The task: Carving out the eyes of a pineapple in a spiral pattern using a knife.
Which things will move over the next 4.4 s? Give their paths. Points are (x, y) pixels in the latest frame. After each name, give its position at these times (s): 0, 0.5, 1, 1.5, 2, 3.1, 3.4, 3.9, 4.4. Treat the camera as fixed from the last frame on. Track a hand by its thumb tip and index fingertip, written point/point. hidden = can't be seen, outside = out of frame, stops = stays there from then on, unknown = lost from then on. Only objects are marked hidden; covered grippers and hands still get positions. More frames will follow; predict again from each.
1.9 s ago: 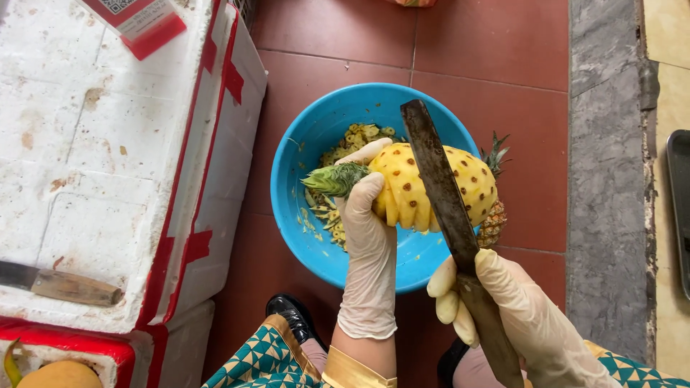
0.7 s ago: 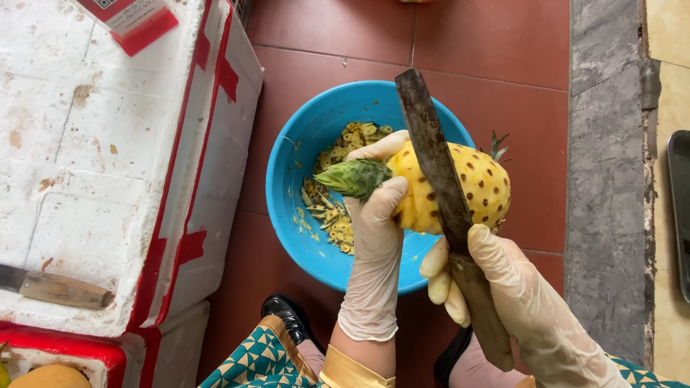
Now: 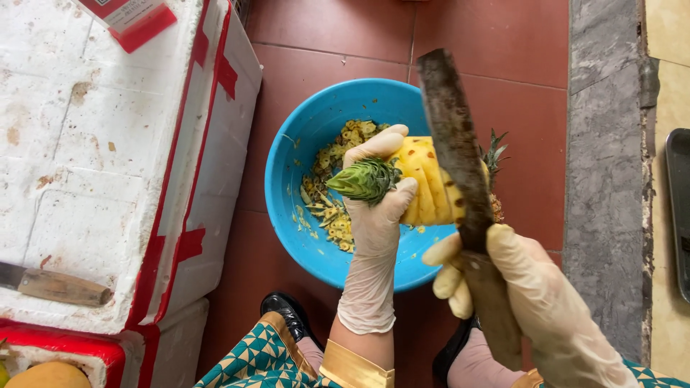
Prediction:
peeled yellow pineapple: (426, 181) (419, 183) (419, 187) (418, 191) (409, 181) (406, 173) (409, 176) (423, 183) (423, 175)
long dark square-tipped knife: (472, 213) (449, 237) (495, 252) (482, 252) (504, 231) (437, 254) (437, 247) (428, 223) (470, 237)
left hand: (412, 184)/(393, 143) (404, 181)/(327, 111) (409, 188)/(317, 116) (408, 188)/(319, 114) (371, 180)/(313, 120) (355, 180)/(353, 140) (359, 182)/(355, 142) (373, 195)/(372, 215) (369, 174)/(374, 135)
right hand: (498, 228)/(436, 258) (474, 275)/(457, 282) (515, 259)/(473, 276) (504, 251)/(457, 306) (515, 246)/(478, 273) (449, 283)/(446, 283) (448, 276)/(448, 281) (434, 246)/(434, 266) (489, 247)/(441, 280)

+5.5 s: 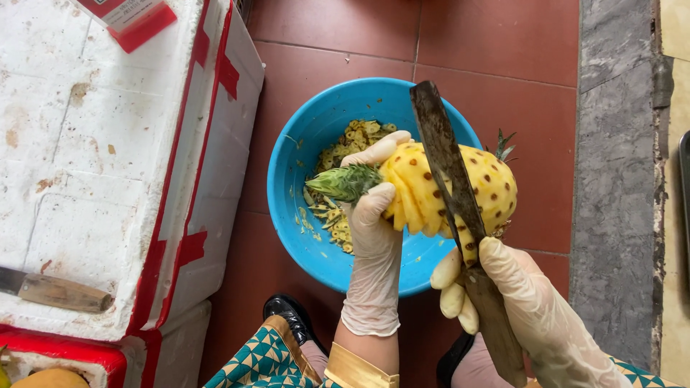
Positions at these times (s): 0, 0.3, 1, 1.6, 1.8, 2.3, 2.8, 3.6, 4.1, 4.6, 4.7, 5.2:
peeled yellow pineapple: (433, 189) (436, 192) (428, 188) (410, 177) (410, 178) (419, 180) (414, 181) (400, 176) (403, 179) (415, 180) (411, 179) (404, 179)
long dark square-tipped knife: (470, 235) (472, 234) (499, 222) (455, 266) (460, 265) (457, 252) (455, 241) (453, 255) (443, 249) (458, 259) (475, 258) (473, 262)
left hand: (390, 193)/(388, 150) (393, 195)/(393, 154) (397, 191)/(389, 151) (349, 173)/(347, 154) (350, 172)/(352, 155) (356, 173)/(361, 155) (360, 173)/(355, 160) (340, 169)/(343, 163) (341, 174)/(351, 154) (352, 176)/(352, 159) (352, 172)/(357, 153) (346, 167)/(351, 158)
right hand: (491, 240)/(440, 279) (490, 239)/(439, 274) (524, 236)/(464, 268) (467, 282)/(442, 305) (474, 269)/(439, 302) (470, 254)/(432, 288) (468, 247)/(433, 288) (460, 281)/(460, 281) (445, 267)/(447, 287) (465, 277)/(445, 293) (490, 279)/(452, 297) (486, 266)/(453, 294)

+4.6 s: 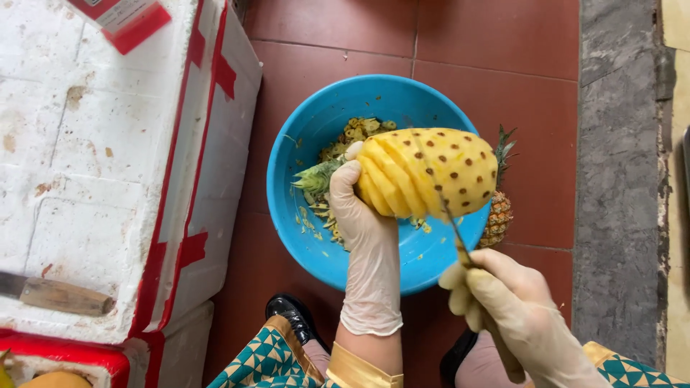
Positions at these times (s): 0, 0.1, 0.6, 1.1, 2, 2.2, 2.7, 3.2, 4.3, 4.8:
peeled yellow pineapple: (417, 172) (413, 172) (406, 173) (416, 177) (420, 175) (411, 168) (396, 167) (415, 177) (411, 179) (418, 186)
long dark square-tipped knife: (461, 252) (478, 251) (477, 256) (469, 242) (460, 211) (462, 210) (446, 238) (439, 227) (476, 252) (466, 240)
left hand: (353, 170)/(353, 152) (353, 166)/(358, 147) (347, 161)/(352, 152) (358, 160)/(361, 151) (360, 168)/(361, 154) (363, 167)/(340, 157) (346, 171)/(348, 137) (363, 183)/(364, 142) (356, 187)/(352, 148) (369, 192)/(368, 151)
right hand: (469, 271)/(448, 286) (495, 272)/(456, 290) (489, 259)/(456, 288) (484, 243)/(445, 278) (478, 215)/(433, 249) (480, 215)/(434, 249) (452, 260)/(447, 262) (444, 249)/(435, 257) (498, 256)/(445, 292) (489, 248)/(435, 285)

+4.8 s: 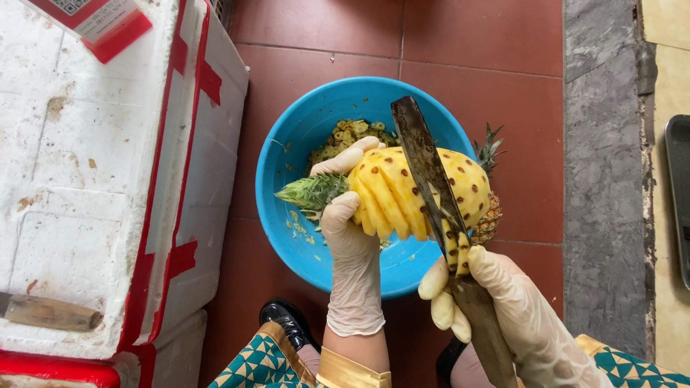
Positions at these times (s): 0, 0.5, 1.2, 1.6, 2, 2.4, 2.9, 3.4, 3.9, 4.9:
peeled yellow pineapple: (405, 193) (413, 198) (421, 200) (389, 184) (374, 175) (375, 173) (377, 172) (374, 172) stops
long dark square-tipped knife: (455, 244) (460, 245) (492, 234) (492, 245) (445, 255) (448, 247) (447, 245) (445, 243) (446, 239) (459, 229)
left hand: (356, 200)/(355, 159) (363, 208)/(360, 163) (384, 209)/(383, 164) (335, 190)/(329, 159) (316, 174)/(323, 165) stops
right hand: (478, 251)/(427, 290) (482, 258)/(428, 294) (518, 235)/(461, 268) (493, 260)/(464, 275) (445, 282)/(445, 267) (447, 271)/(452, 258) (446, 271)/(452, 258) (445, 267)/(452, 257) (442, 259)/(453, 252) (465, 238)/(438, 265)

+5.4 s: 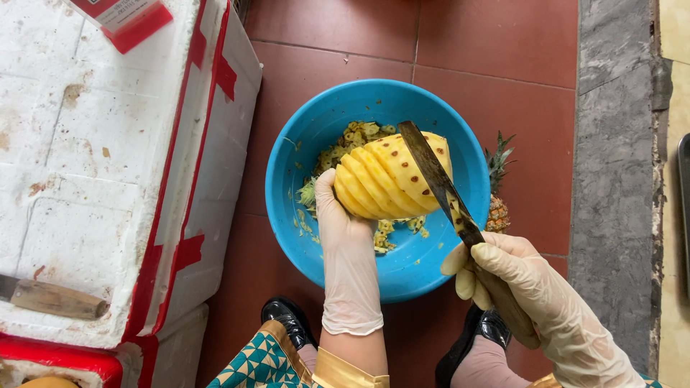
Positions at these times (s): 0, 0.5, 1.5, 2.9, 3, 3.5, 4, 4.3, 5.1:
peeled yellow pineapple: (388, 176) (393, 175) (390, 180) (404, 185) (407, 186) (408, 192) (358, 195) (336, 201) (318, 221)
long dark square-tipped knife: (470, 233) (468, 230) (450, 246) (443, 246) (445, 245) (435, 232) (427, 246) (409, 249) (383, 253)
left hand: (339, 167)/(343, 163) (341, 166)/(347, 160) (330, 180)/(331, 162) (346, 194)/(347, 160) (348, 192)/(351, 159) (349, 202)/(348, 165) (294, 198)/(300, 179) (274, 204)/(280, 185) (259, 228)/(265, 196)
right hand: (474, 242)/(449, 268) (473, 243)/(445, 267) (452, 271)/(450, 272) (439, 268)/(437, 275) (439, 269)/(438, 277) (431, 258)/(442, 273) (435, 259)/(407, 288) (416, 264)/(391, 295) (392, 265)/(364, 300)

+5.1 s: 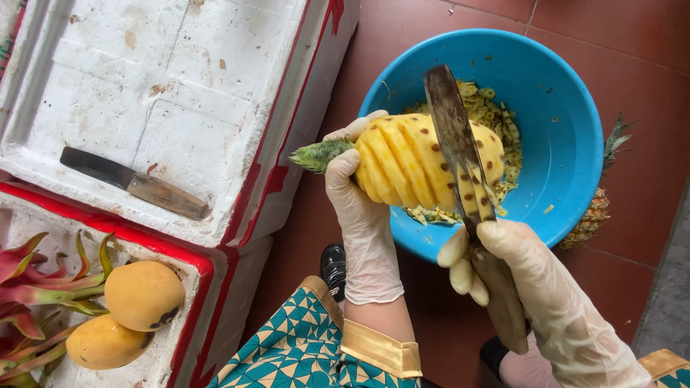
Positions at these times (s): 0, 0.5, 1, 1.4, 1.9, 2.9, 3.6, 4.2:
peeled yellow pineapple: (418, 162) (433, 151) (445, 153) (444, 154) (432, 153) (443, 154) (456, 155) (455, 158)
long dark square-tipped knife: (478, 210) (498, 217) (510, 237) (561, 221) (503, 237) (498, 223) (531, 209) (541, 219)
left hand: (357, 157)/(365, 128) (396, 151)/(388, 118) (399, 143)/(400, 121) (404, 138)/(403, 120) (381, 136)/(383, 135) (402, 130)/(391, 134) (412, 131)/(409, 131) (406, 131)/(409, 129)
right hand: (490, 223)/(444, 256) (501, 230)/(470, 258) (505, 240)/(489, 266) (557, 221)/(528, 247) (503, 259)/(503, 261) (493, 246)/(503, 247) (526, 238)/(504, 240) (546, 237)/(507, 256)

